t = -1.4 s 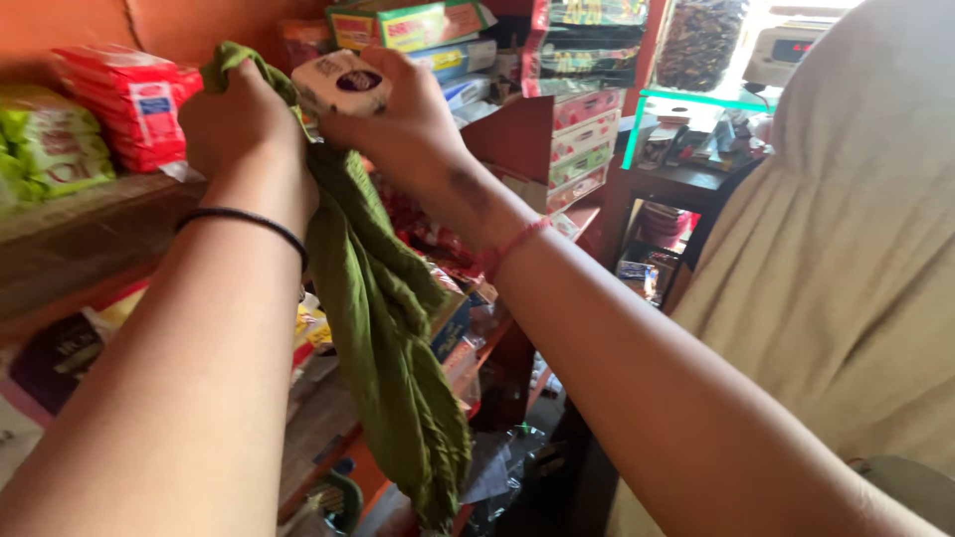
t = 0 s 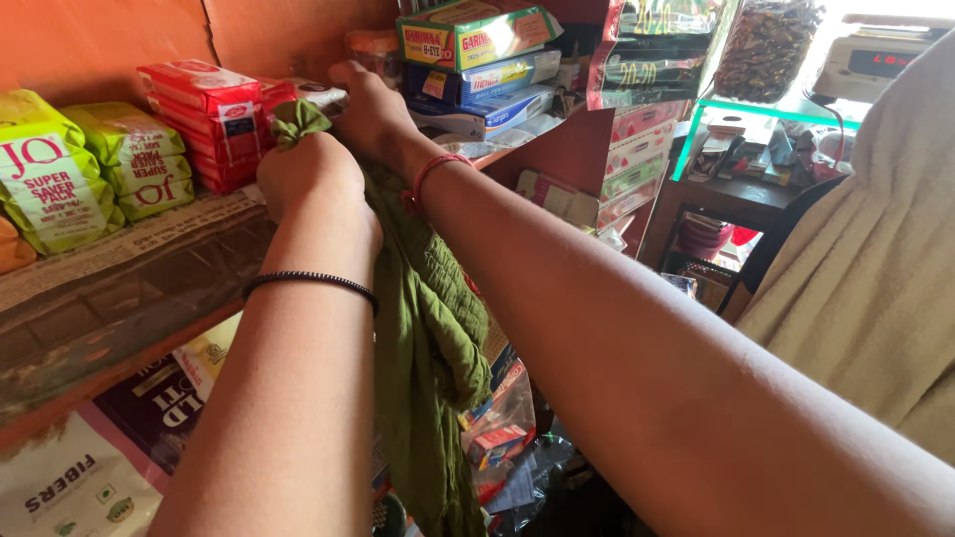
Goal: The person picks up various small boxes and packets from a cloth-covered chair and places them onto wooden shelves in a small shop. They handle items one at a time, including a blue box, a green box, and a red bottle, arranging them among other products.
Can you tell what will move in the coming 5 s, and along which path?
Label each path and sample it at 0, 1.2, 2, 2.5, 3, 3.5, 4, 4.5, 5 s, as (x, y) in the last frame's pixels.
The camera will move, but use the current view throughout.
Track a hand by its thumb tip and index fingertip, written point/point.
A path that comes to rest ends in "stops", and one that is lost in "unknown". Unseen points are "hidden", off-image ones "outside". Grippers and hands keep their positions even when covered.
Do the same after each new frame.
green cloth: (425, 321) (606, 420) (779, 487) outside outside outside outside outside outside
left hand: (313, 142)/(316, 146) (607, 260)/(586, 238) (874, 408)/(845, 383) (907, 500)/(876, 473) outside outside outside outside/(882, 515) (952, 505)/(887, 474)
right hand: (313, 120)/(338, 67) (627, 288)/(634, 239) (883, 439)/(885, 395) (906, 524)/(906, 499) outside outside outside outside/(881, 523) outside/(909, 471)

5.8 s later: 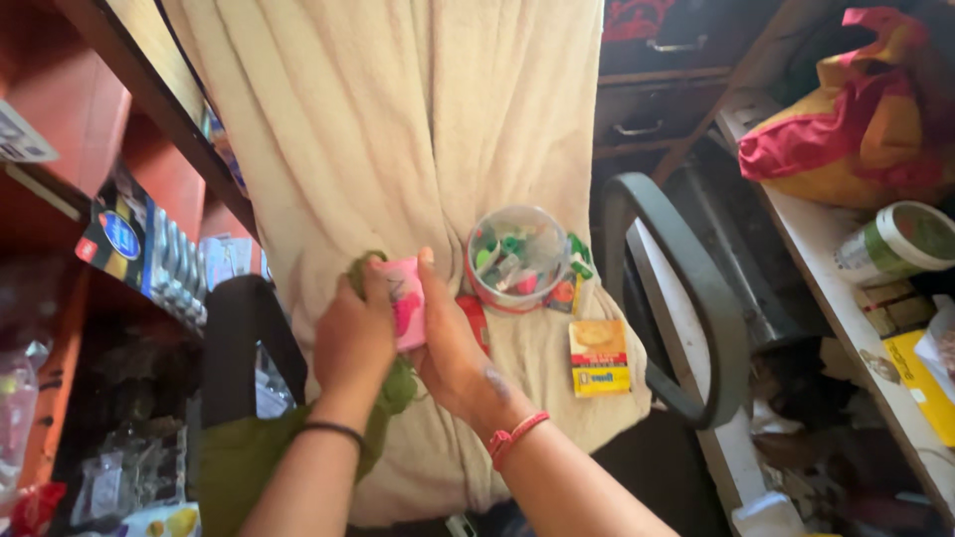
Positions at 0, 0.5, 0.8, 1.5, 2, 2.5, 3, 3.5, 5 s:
green cloth: (269, 447) (335, 417) (218, 390) outside outside hidden outside hidden (344, 421)
pink soap packet: (400, 303) (324, 278) (155, 245) hidden hidden hidden hidden hidden hidden
left hand: (378, 265)/(365, 278) (254, 240)/(279, 265) (77, 214)/(141, 230) unknown
right hand: (431, 258)/(371, 272) (326, 250)/(333, 238) (128, 271)/(155, 207) unknown

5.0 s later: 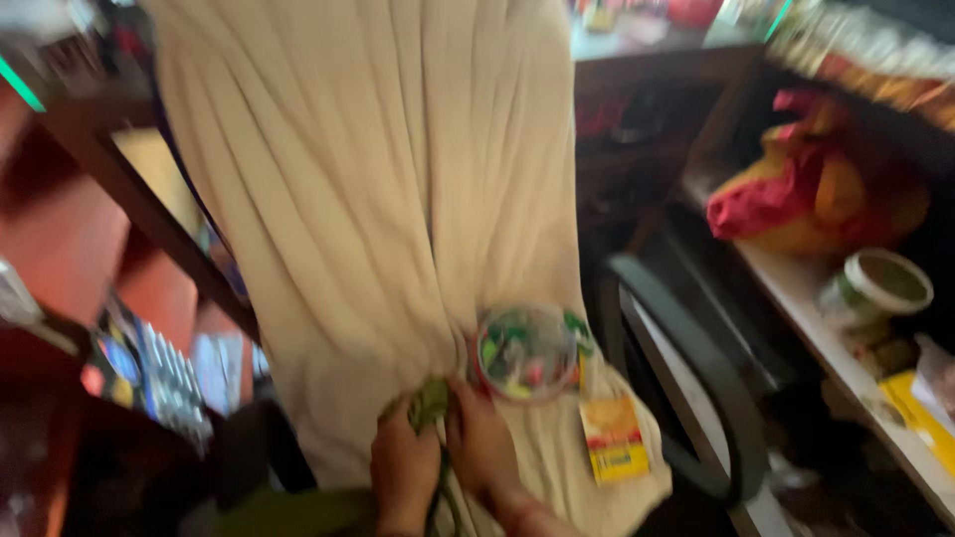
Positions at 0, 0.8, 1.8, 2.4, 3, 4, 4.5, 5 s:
green cloth: (351, 500) (350, 501) (295, 505) (290, 487) outside hidden hidden hidden
red bottle: hidden (488, 374) (368, 345) (219, 400) outside hidden hidden hidden
left hand: (428, 415)/(414, 388) (454, 406)/(449, 386) (339, 327)/(363, 342) (186, 313)/(226, 307) (54, 378)/(100, 355) unknown
right hand: (448, 403)/(449, 372) (483, 414)/(476, 380) (352, 352)/(357, 334) (228, 403)/(235, 372) outside unknown

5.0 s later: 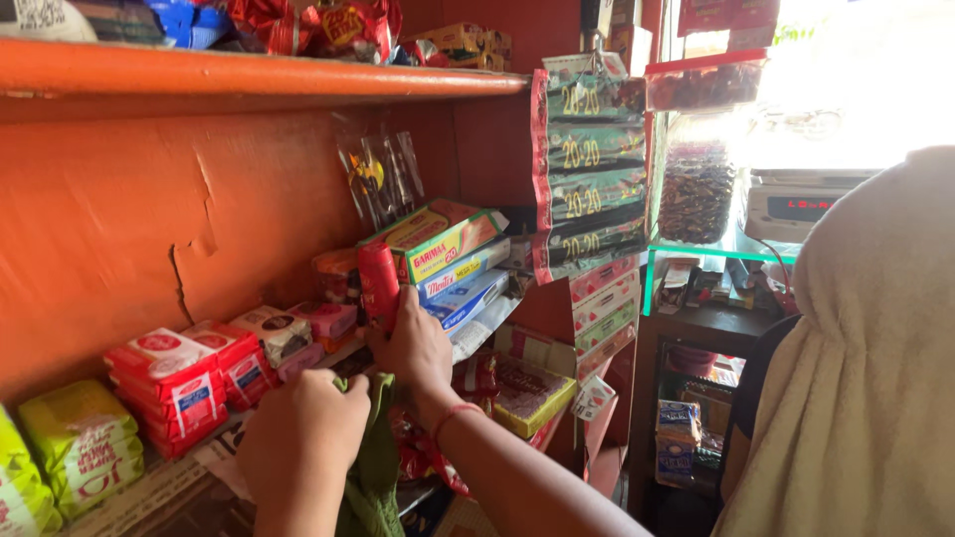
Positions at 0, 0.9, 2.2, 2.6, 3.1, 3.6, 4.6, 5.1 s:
green cloth: (373, 462) (361, 433) (367, 465) (503, 443) (720, 508) outside outside outside
left hand: (362, 380)/(332, 385) (341, 373)/(321, 388) (344, 354)/(331, 356) (495, 415)/(482, 408) (711, 477)/(690, 462) outside outside outside
right hand: (362, 330)/(402, 307) (363, 334)/(397, 310) (419, 417)/(431, 376) (544, 468)/(559, 428) outside/(741, 507) outside outside outside

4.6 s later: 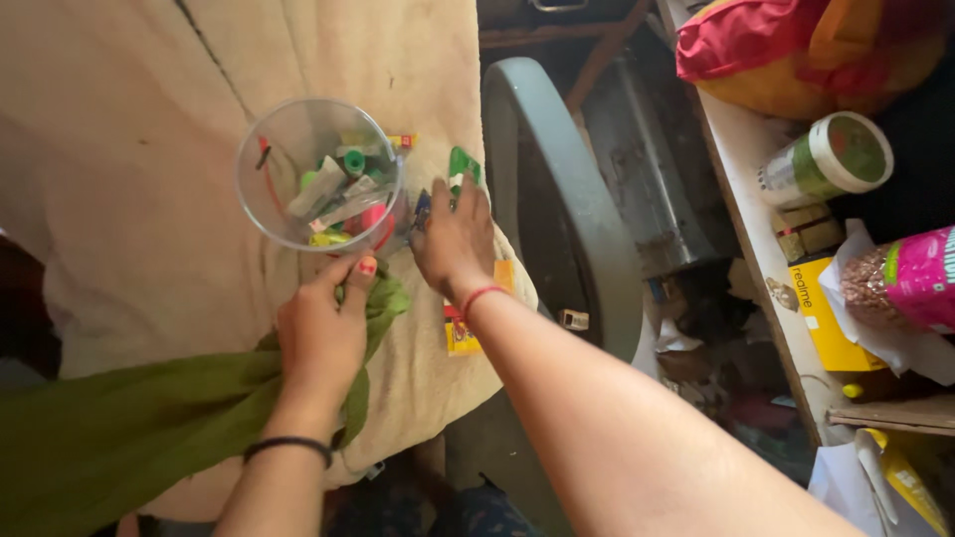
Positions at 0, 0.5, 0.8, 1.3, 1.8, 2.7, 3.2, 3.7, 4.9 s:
green cloth: (172, 425) (228, 377) (251, 367) (277, 360) (280, 364) (134, 206) (6, 146) outside hidden
dark blue and orange packet: (422, 209) (422, 209) (432, 211) (446, 213) (453, 214) (194, 215) (103, 24) outside hidden
small green and white box: (464, 170) (464, 170) (464, 170) (472, 172) (461, 195) hidden hidden hidden hidden
left hand: (373, 268)/(367, 255) (379, 277)/(372, 273) (383, 273)/(375, 271) (389, 281)/(382, 279) (405, 295)/(402, 286) outside outside outside unknown
right hand: (419, 234)/(439, 181) (434, 241)/(406, 124) (426, 232)/(418, 152) (437, 227)/(444, 179) (439, 219)/(457, 213) (147, 154)/(132, 112) outside outside unknown

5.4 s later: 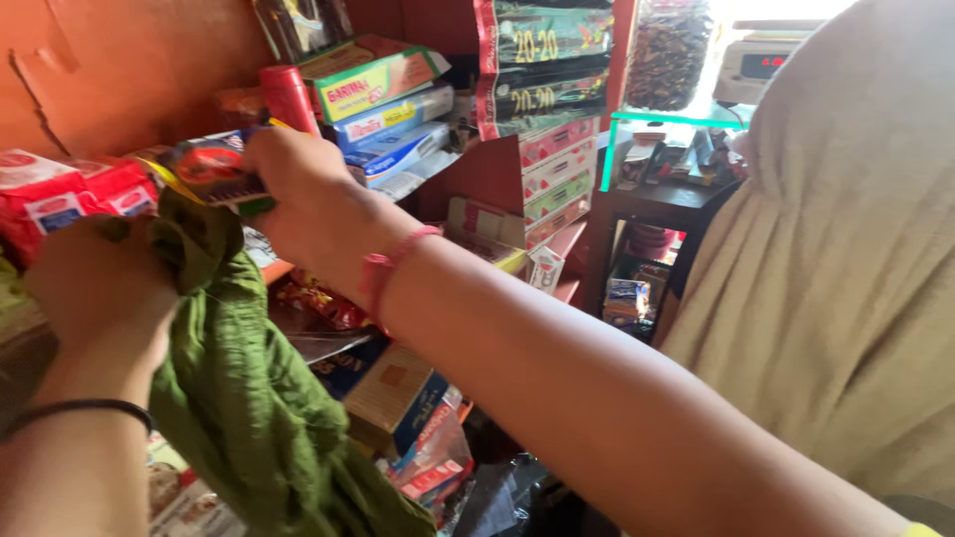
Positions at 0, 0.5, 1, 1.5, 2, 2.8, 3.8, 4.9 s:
green cloth: (254, 380) (252, 385) (257, 375) (249, 363) (236, 336) (248, 348) (518, 353) (713, 443)
dark blue and orange packet: (209, 167) (186, 165) (176, 152) (165, 125) (278, 3) (339, 68) hidden hidden
small green and white box: (254, 207) (212, 198) (177, 191) (160, 183) (144, 164) (144, 164) hidden hidden
clear plastic tub of small items: (877, 524) (877, 524) (877, 524) (877, 524) (877, 524) (877, 524) (877, 524) (875, 491)
left hand: (147, 230)/(141, 264) (142, 233)/(144, 259) (142, 236)/(144, 257) (145, 240)/(143, 260) (141, 245)/(134, 264) (160, 228)/(151, 246) (515, 231)/(499, 245) (806, 377)/(789, 377)
right hand: (244, 156)/(245, 149) (193, 150)/(205, 151) (201, 161)/(217, 165) (176, 121)/(191, 121) outside (344, 70)/(359, 84) (567, 263)/(585, 231) (819, 479)/(816, 472)

